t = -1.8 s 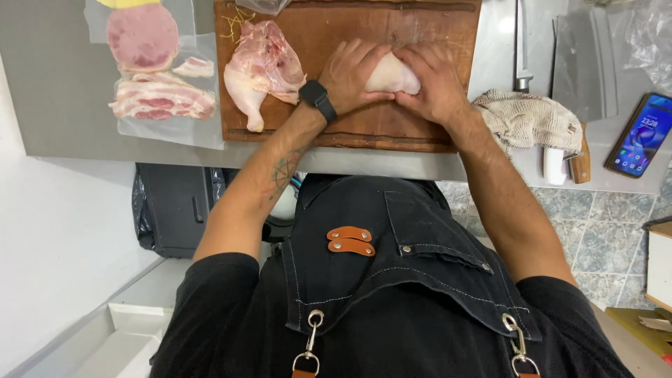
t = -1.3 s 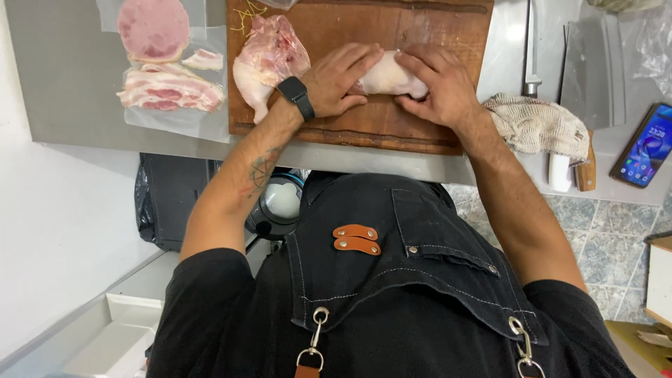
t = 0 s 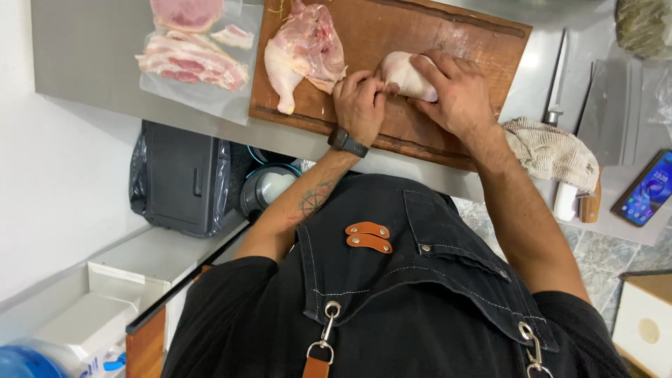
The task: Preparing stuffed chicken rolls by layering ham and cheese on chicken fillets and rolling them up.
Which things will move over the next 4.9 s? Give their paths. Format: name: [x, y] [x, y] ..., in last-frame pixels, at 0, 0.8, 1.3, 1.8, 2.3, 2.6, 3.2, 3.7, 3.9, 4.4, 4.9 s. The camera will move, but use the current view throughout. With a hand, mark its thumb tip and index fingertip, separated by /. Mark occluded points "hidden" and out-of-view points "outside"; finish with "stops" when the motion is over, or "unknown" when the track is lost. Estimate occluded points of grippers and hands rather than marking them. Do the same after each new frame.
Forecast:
rolled chicken fillet: [418, 78] [431, 83] stops
striped kitchen cloth: [551, 153] [601, 159] [527, 171] [547, 132] [540, 147] stops
bacon strip: [192, 63] [192, 63] [192, 63] [192, 63] [192, 63] [197, 63] [174, 60] [291, 83] [373, 69] [455, 40] [440, 28]
left hand: [382, 93]/[383, 90] [555, 182]/[560, 151] [565, 181]/[544, 195] [404, 169]/[402, 150] [143, 11]/[137, 4] [178, 54]/[177, 36] [182, 79]/[178, 73] [270, 76]/[273, 68] [340, 83]/[338, 72] [407, 32]/[417, 32] [403, 24]/[411, 20]
right hand: [410, 98]/[416, 60] [638, 195]/[639, 180] [571, 198]/[562, 193] [532, 157]/[584, 131] [346, 104]/[350, 74] [310, 101]/[312, 87] [198, 104]/[190, 57] [322, 108]/[311, 96] [409, 68]/[401, 58] [506, 45]/[495, 49] [469, 43]/[474, 33]

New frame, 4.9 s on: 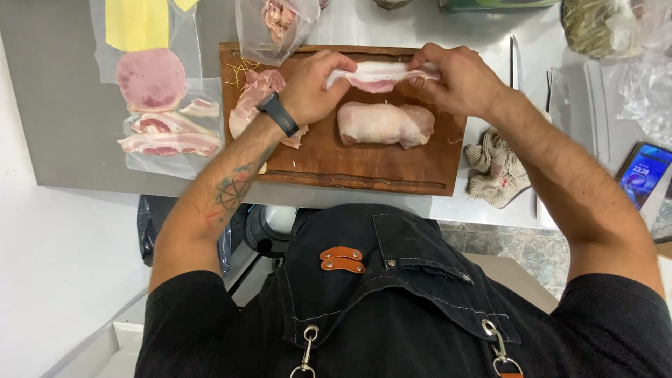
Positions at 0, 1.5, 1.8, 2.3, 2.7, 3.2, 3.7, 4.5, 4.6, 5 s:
bacon strip: [380, 76] [384, 104] [385, 108] [385, 108] [389, 107] [408, 108] [398, 108] [381, 109] stops
bacon strip: [168, 144] [168, 144] [168, 144] [168, 144] [168, 144] [168, 144] [168, 144] [168, 144] [177, 146] [155, 177]
left hand: [345, 77]/[353, 71] [335, 123]/[342, 110] [336, 132]/[340, 115] [333, 147]/[334, 123] [391, 147]/[363, 94] [400, 149]/[397, 104] [401, 141]/[404, 105] [158, 142]/[144, 124] [162, 144]/[147, 129] [183, 176]/[176, 169]
right hand: [410, 85]/[414, 73] [434, 111]/[429, 111] [438, 122]/[430, 115] [427, 158]/[431, 137] [401, 142]/[442, 100] [401, 141]/[430, 98] [402, 143]/[408, 110] [332, 181]/[335, 160] [301, 183]/[304, 165] [204, 185]/[207, 183]

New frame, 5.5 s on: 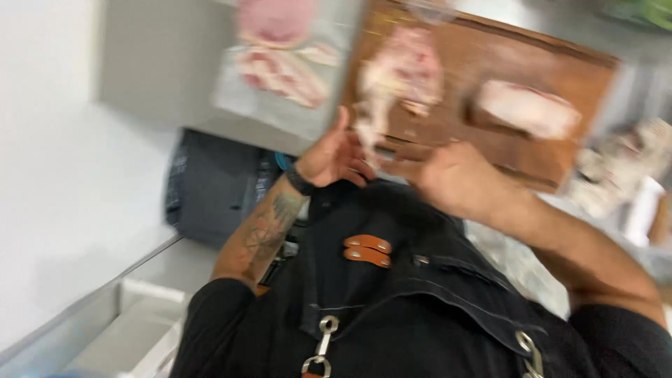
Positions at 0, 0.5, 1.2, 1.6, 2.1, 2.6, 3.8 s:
bacon strip: [370, 126] [526, 166] [547, 129] [547, 101] [536, 101] [541, 102] [549, 99]
left hand: [348, 114]/[378, 140] [517, 166]/[530, 147] [485, 122]/[485, 109] [487, 94]/[478, 84] [481, 100]/[467, 94] [483, 100]/[469, 95] [491, 92]/[495, 90]
right hand: [392, 170]/[394, 168] [532, 194]/[535, 150] [576, 144]/[577, 136] [577, 108]/[576, 104] [570, 119]/[571, 112] [576, 127]/[576, 118] [594, 120]/[592, 113]

